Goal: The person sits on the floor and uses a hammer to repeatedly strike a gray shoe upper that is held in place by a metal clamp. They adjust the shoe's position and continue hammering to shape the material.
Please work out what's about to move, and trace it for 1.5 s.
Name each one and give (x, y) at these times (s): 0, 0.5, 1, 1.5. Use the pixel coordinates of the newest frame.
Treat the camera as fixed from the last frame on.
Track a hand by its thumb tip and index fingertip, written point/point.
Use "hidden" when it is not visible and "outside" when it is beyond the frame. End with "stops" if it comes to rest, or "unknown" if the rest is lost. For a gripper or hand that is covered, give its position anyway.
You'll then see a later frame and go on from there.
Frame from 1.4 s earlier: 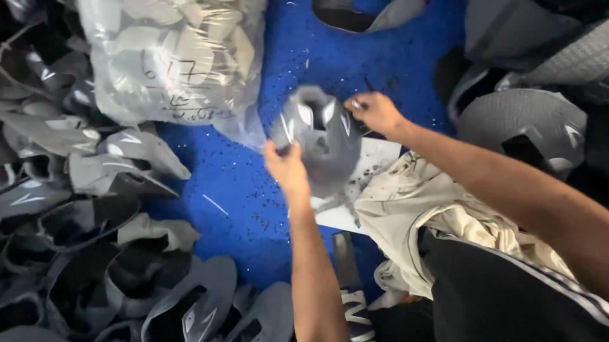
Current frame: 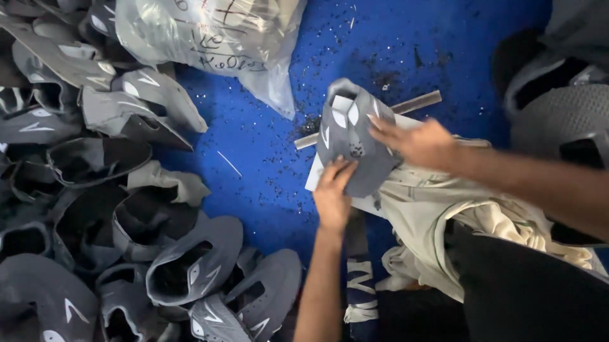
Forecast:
metal bar hammer with cloth-wrapped handle: (360, 276) (362, 279) (365, 283) (350, 263)
left hand: (340, 186)/(356, 164) (377, 201)/(373, 175) (381, 290)/(349, 260) (362, 257)/(333, 250)
right hand: (405, 146)/(368, 131) (403, 158)/(380, 140) (356, 137)/(357, 139) (362, 149)/(347, 144)

